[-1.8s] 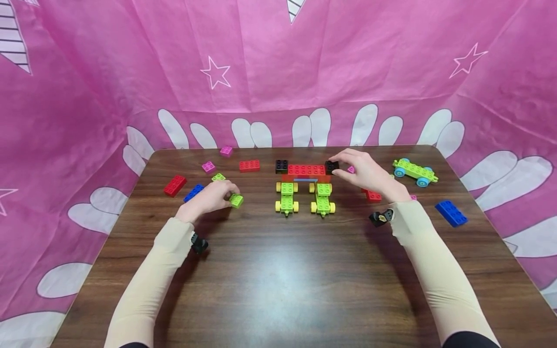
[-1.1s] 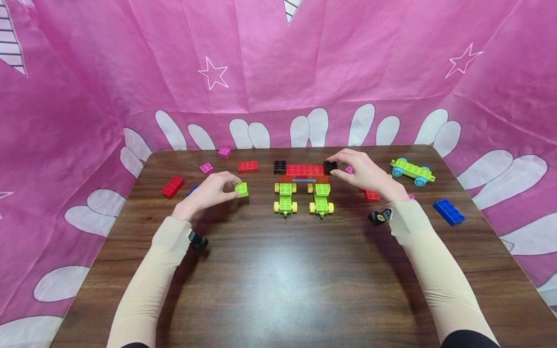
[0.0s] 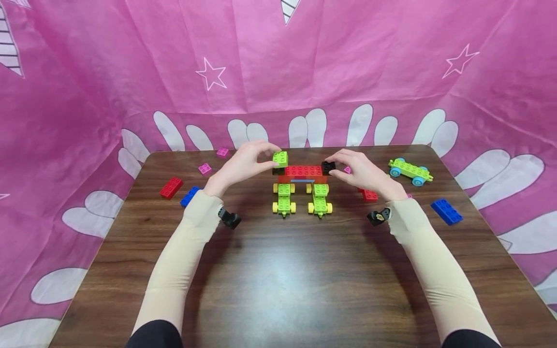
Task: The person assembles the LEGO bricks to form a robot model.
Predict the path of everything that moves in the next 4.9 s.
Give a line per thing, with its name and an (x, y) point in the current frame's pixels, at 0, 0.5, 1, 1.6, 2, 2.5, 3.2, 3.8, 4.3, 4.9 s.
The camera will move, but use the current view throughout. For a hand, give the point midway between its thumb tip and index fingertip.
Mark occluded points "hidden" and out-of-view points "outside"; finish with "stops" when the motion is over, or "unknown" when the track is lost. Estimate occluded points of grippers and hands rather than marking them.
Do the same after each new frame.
lime green square brick: (280, 159) (296, 162) (297, 165) stops
left hand: (284, 158) (301, 161) (303, 163) (303, 166) (304, 165) (305, 166) (305, 167) (303, 166) stops
right hand: (335, 167) (335, 166) (335, 166) (335, 166) (335, 166) (334, 166) (334, 166) (336, 167) (342, 165) (385, 167)

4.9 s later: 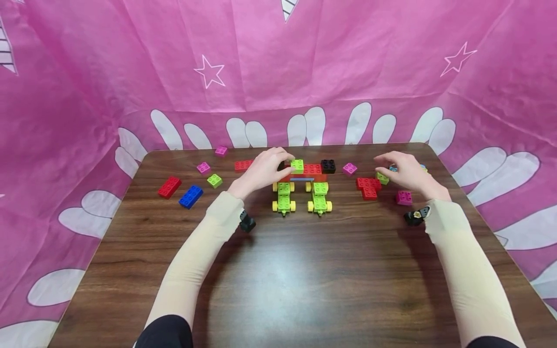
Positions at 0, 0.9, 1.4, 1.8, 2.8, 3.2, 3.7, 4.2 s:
lime green square brick: (383, 179) (382, 176) (384, 168) (374, 159) (331, 156) (318, 161) (311, 165) (309, 165)
right hand: (384, 165) (391, 177) (394, 168) (385, 159) (337, 156) (324, 160) (317, 164) (316, 164)

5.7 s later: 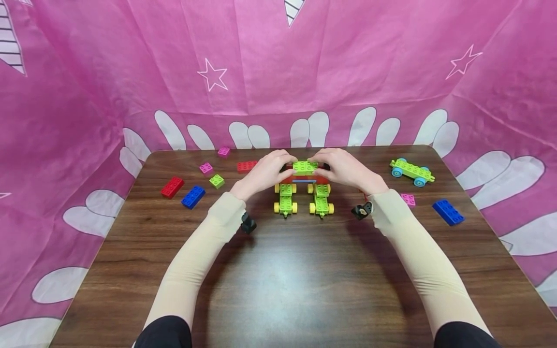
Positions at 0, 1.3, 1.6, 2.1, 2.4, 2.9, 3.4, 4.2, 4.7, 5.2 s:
blue rectangular brick: (193, 196) (193, 196) (193, 196) (193, 196) (193, 196) (193, 196) (197, 196) (203, 195) (208, 200) (210, 196)
left hand: (303, 166) (302, 167) (302, 167) (302, 168) (302, 168) (294, 162) (242, 166) (205, 196) (204, 206) (206, 198)

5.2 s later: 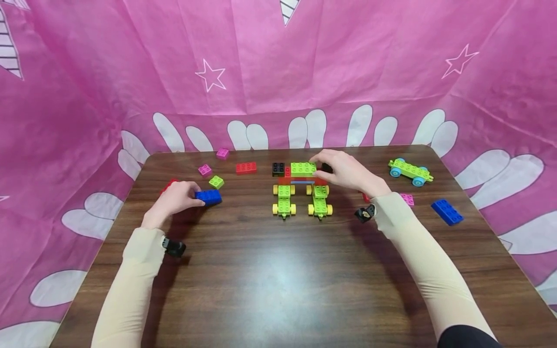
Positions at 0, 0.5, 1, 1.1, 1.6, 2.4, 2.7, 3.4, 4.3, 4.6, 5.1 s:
blue rectangular brick: (208, 197) (214, 178) (239, 163) (246, 161) (278, 160) (301, 164) stops
left hand: (204, 200) (209, 181) (235, 166) (242, 164) (276, 160) (299, 164) stops

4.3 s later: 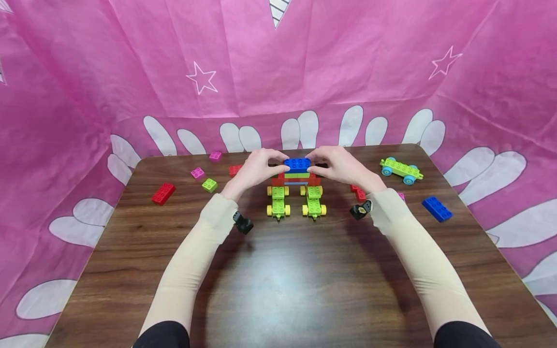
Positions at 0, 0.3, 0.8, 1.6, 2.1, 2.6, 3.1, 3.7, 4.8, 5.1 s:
blue rectangular brick: (437, 209) (437, 209) (437, 209) (437, 209) (437, 209) (437, 209) (437, 209) (437, 210) (430, 207) (423, 195)
left hand: (295, 164) (295, 164) (295, 164) (295, 165) (292, 166) (282, 169) (276, 170) stops
right hand: (313, 167) (312, 167) (313, 167) (312, 167) (317, 165) (364, 165) (415, 175) (443, 197) (441, 207) (431, 196)

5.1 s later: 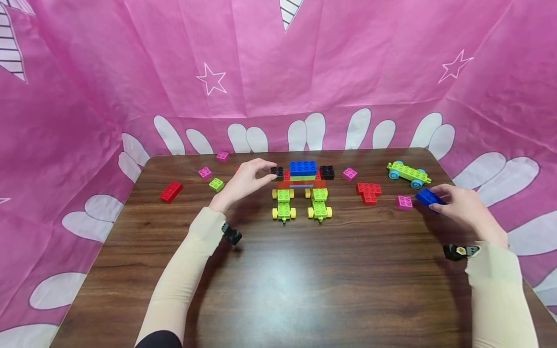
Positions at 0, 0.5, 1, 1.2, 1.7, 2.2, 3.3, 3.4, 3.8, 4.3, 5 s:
blue rectangular brick: (431, 199) (406, 188) (379, 179) (369, 175) (344, 165) (324, 163) (308, 161) (307, 162) stops
right hand: (439, 200) (417, 188) (387, 181) (378, 176) (352, 167) (332, 164) (313, 161) (312, 162) (309, 162) (308, 163) (315, 161)

